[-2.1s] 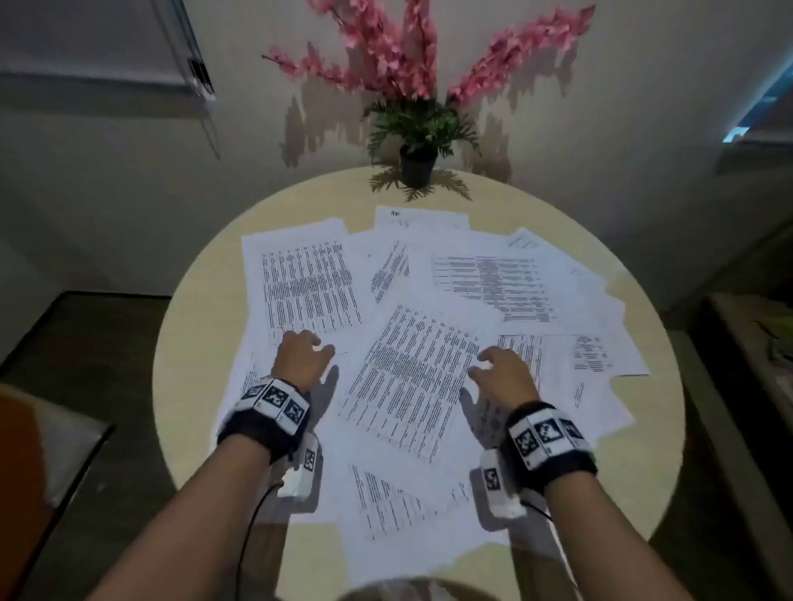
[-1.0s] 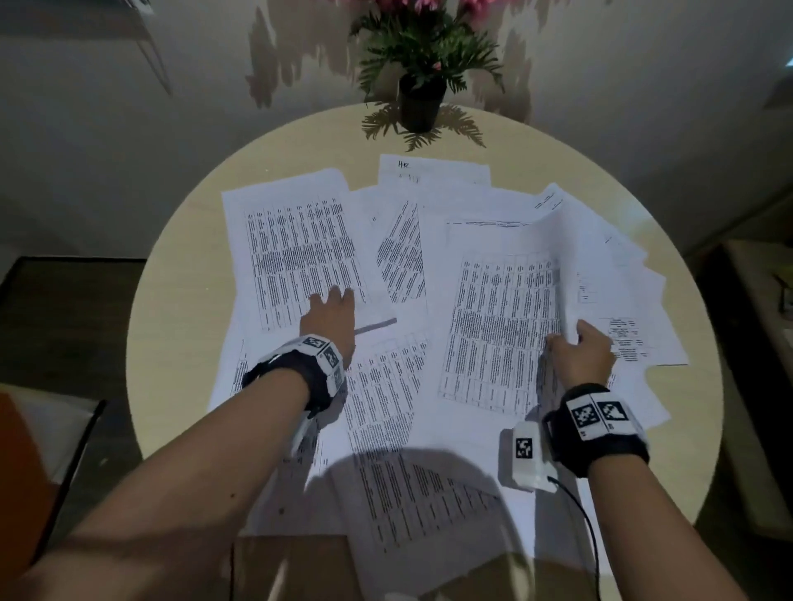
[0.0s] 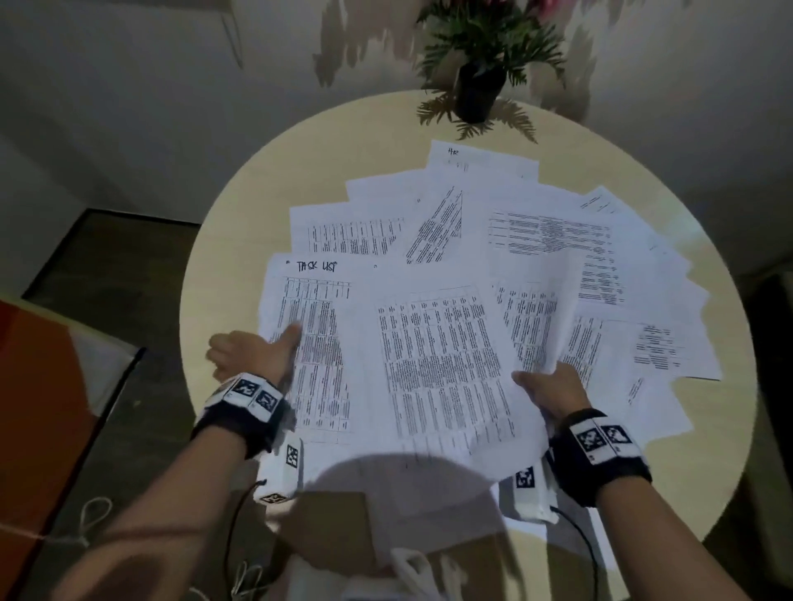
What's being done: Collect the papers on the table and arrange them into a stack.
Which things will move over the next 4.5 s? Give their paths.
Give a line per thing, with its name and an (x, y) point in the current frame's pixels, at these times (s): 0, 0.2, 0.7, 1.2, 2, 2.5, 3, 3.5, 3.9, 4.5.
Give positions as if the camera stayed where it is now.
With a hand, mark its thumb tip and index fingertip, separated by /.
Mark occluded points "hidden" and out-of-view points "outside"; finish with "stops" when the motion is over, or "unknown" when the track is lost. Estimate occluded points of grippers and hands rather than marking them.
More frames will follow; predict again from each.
bunch of printed sheets: (444, 372) (416, 380) (382, 325) (490, 122) (367, 200) (268, 375) (283, 334) stops
bunch of printed sheets: (551, 248) (551, 248) (551, 248) (551, 248) (551, 248) (551, 248) (551, 248) (537, 237) (504, 262) (522, 236)
left hand: (302, 328)/(230, 343) (361, 336)/(321, 357) (320, 306)/(314, 305) (401, 165)/(390, 150) (288, 176)/(280, 161) (194, 332)/(197, 327) (373, 256)/(361, 244) (416, 284)/(372, 256) (409, 267)/(380, 267) (469, 235)/(468, 229)
right hand: (515, 377)/(520, 376) (484, 376)/(523, 358) (487, 394)/(508, 358) (565, 215)/(594, 179) (475, 235)/(487, 213) (360, 383)/(356, 351) (462, 300)/(495, 279) (503, 285)/(493, 279) (481, 361)/(479, 348) (580, 367)/(627, 388)

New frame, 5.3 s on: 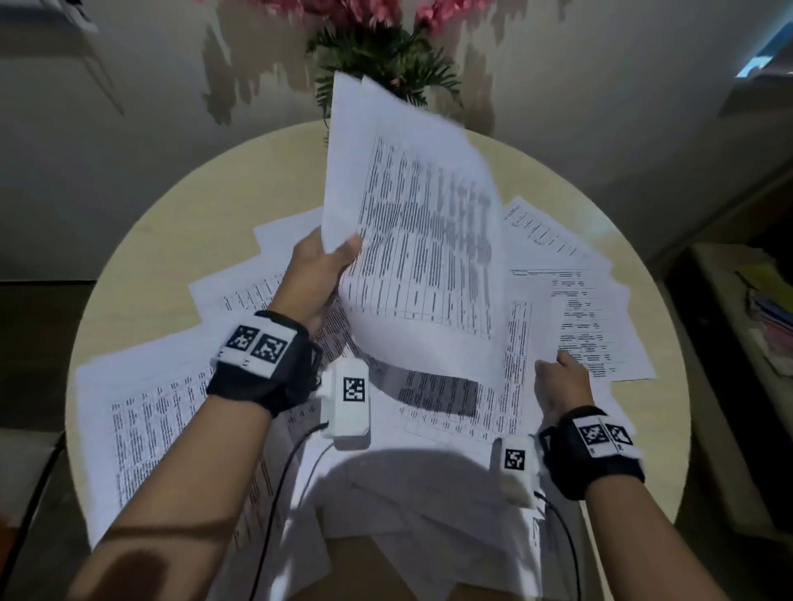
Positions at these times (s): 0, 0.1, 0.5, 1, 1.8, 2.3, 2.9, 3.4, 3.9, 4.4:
bunch of printed sheets: (421, 235) (446, 230) (442, 393) (550, 335) (362, 334) (449, 335) (461, 358) (442, 365) (420, 368) (359, 296)
left hand: (361, 239)/(364, 222) (373, 238)/(376, 220) (390, 373)/(372, 348) (400, 358)/(338, 320) (290, 306)/(235, 318) (323, 314)/(271, 311) (365, 329)/(312, 310) (367, 308)/(336, 283) (372, 366)/(341, 369) (298, 256)/(299, 275)
right hand: (539, 372)/(539, 358) (525, 373)/(520, 368) (497, 378)/(499, 384) (639, 321)/(627, 304) (425, 317)/(427, 309) (511, 325)/(516, 318) (515, 356)/(521, 353) (495, 353)/(501, 353) (482, 359)/(483, 356) (452, 355)/(463, 343)

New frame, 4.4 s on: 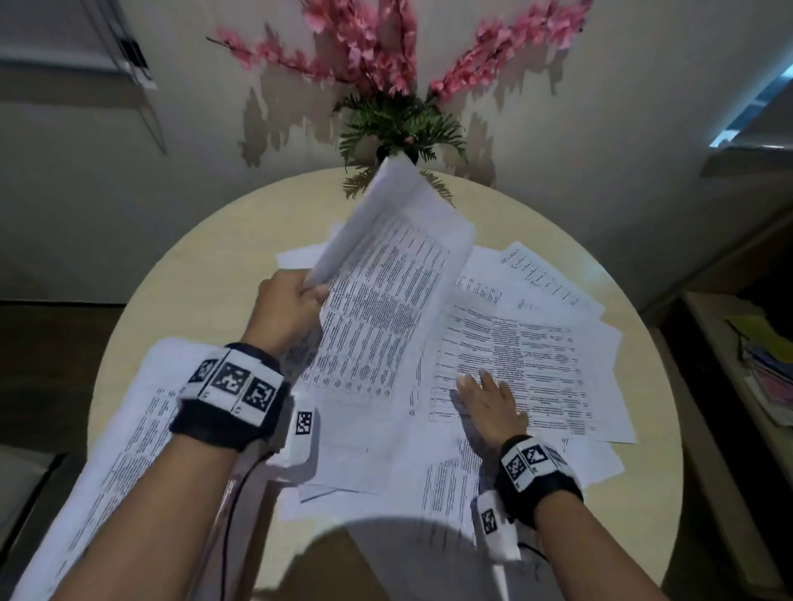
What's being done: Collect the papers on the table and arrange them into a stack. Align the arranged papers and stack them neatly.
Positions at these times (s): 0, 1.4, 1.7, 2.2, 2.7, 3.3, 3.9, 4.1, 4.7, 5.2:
bunch of printed sheets: (378, 316) (419, 251) (402, 296) (377, 258) (78, 532) (246, 409) stops
bunch of printed sheets: (351, 300) (351, 300) (351, 300) (351, 300) (351, 300) (351, 300) (355, 316) (355, 316) (374, 161) (370, 200)
left hand: (324, 283)/(324, 299) (345, 235)/(334, 210) (363, 268)/(332, 225) (302, 256)/(305, 256) (106, 383)/(106, 381) (165, 430)/(121, 423) (341, 332)/(274, 331) (345, 328)/(306, 341) (324, 150)/(311, 134) (311, 203)/(304, 193)
right hand: (455, 383)/(465, 374) (512, 294)/(532, 284) (471, 324)/(492, 290) (444, 322)/(450, 304) (252, 527)/(250, 536) (313, 448)/(313, 448) (474, 444)/(464, 362) (483, 427)/(468, 359) (505, 451)/(471, 424) (512, 425)/(559, 400)

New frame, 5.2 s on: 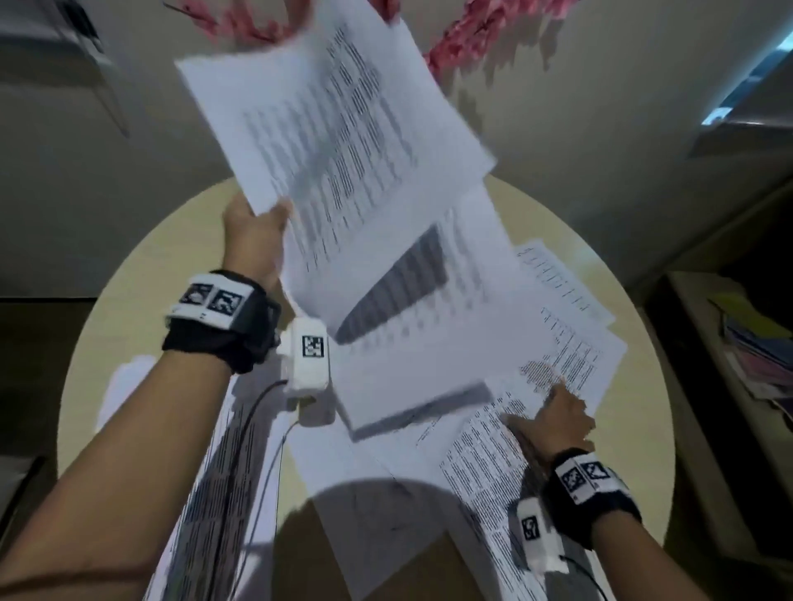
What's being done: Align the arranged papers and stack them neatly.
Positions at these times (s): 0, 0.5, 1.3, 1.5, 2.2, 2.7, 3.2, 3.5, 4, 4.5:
bunch of printed sheets: (353, 186) (425, 364) (495, 351) (563, 355) (519, 376) (467, 382) (464, 341) (450, 333) (484, 141) (455, 275)
left hand: (288, 192)/(280, 180) (362, 344)/(349, 329) (369, 348)/(355, 344) (381, 367)/(339, 335) (347, 318)/(353, 324) (386, 326)/(384, 358) (393, 342)/(376, 351) (397, 352)/(388, 322) (365, 175)/(364, 124) (385, 285)/(367, 277)
right hand: (507, 417)/(554, 389) (538, 427)/(536, 429) (540, 395)/(547, 387) (593, 410)/(607, 409) (570, 429)/(579, 425) (532, 415)/(528, 402) (494, 410)/(549, 397) (498, 359)/(507, 332) (525, 293)/(527, 283) (494, 330)/(503, 296)

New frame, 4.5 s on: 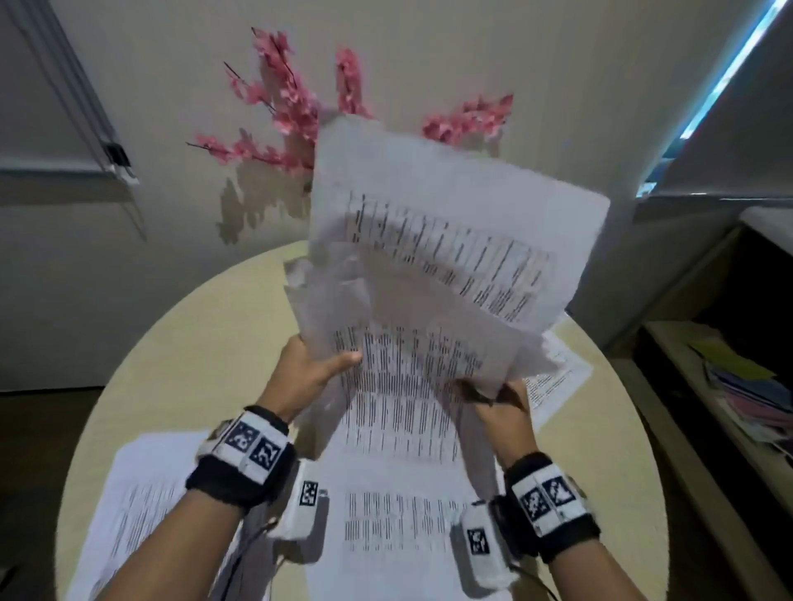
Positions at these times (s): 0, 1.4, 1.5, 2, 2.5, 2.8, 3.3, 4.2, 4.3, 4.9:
bunch of printed sheets: (415, 335) (414, 324) (411, 282) (395, 318) (391, 326) (374, 285) (209, 552) (173, 521) stops
bunch of printed sheets with HR page: (537, 368) (537, 368) (537, 368) (537, 368) (537, 368) (537, 368) (537, 368) (537, 368) (537, 368) (441, 358)
left hand: (364, 348)/(348, 343) (358, 288)/(350, 270) (342, 245)/(346, 230) (335, 295)/(331, 278) (332, 335)/(325, 317) (279, 307)/(280, 287) (94, 539)/(74, 541) (310, 409)/(309, 419) (328, 411)/(325, 425) (352, 346)/(351, 352)
right hand: (460, 381)/(464, 351) (464, 330)/(495, 301) (478, 305)/(503, 279) (460, 348)/(470, 322) (451, 367)/(455, 334) (426, 350)/(430, 339) (272, 555)/(268, 556) (476, 441)/(489, 446) (480, 433)/(499, 434) (465, 400)/(509, 394)

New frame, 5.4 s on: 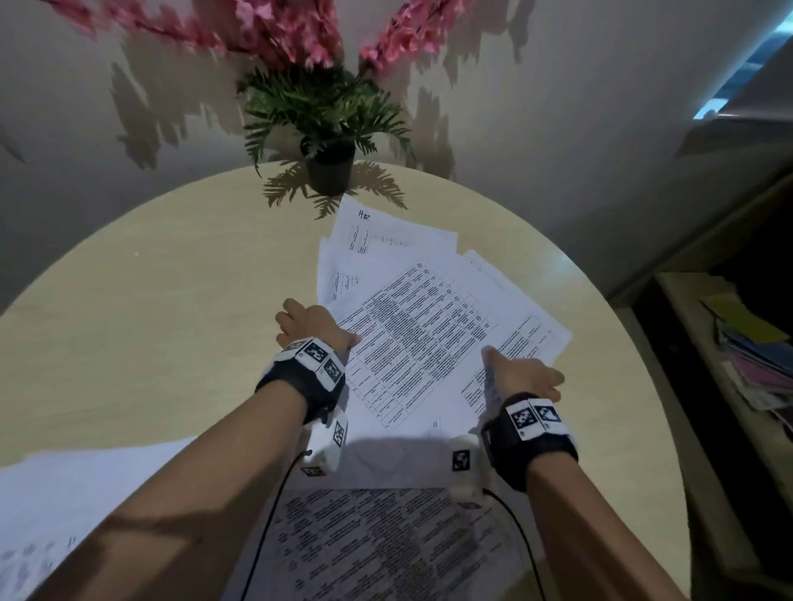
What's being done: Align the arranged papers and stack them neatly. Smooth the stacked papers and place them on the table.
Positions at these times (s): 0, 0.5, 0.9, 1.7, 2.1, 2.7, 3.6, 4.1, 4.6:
bunch of printed sheets with HR page: (415, 341) (432, 311) (374, 293) (385, 476) (414, 489) (435, 293) (387, 341) (362, 387) (352, 383)
left hand: (359, 338)/(317, 334) (346, 281)/(349, 290) (282, 273)/(290, 270) (302, 420)/(289, 435) (347, 457)/(340, 460) (307, 361)/(310, 339) (166, 135)/(130, 56) (279, 320)/(264, 275) (255, 345)/(256, 294)
right hand: (490, 350)/(521, 378) (427, 437)/(480, 382) (428, 472)/(461, 446) (534, 493)/(548, 466) (548, 442)/(521, 455) (510, 412)/(518, 384) unknown

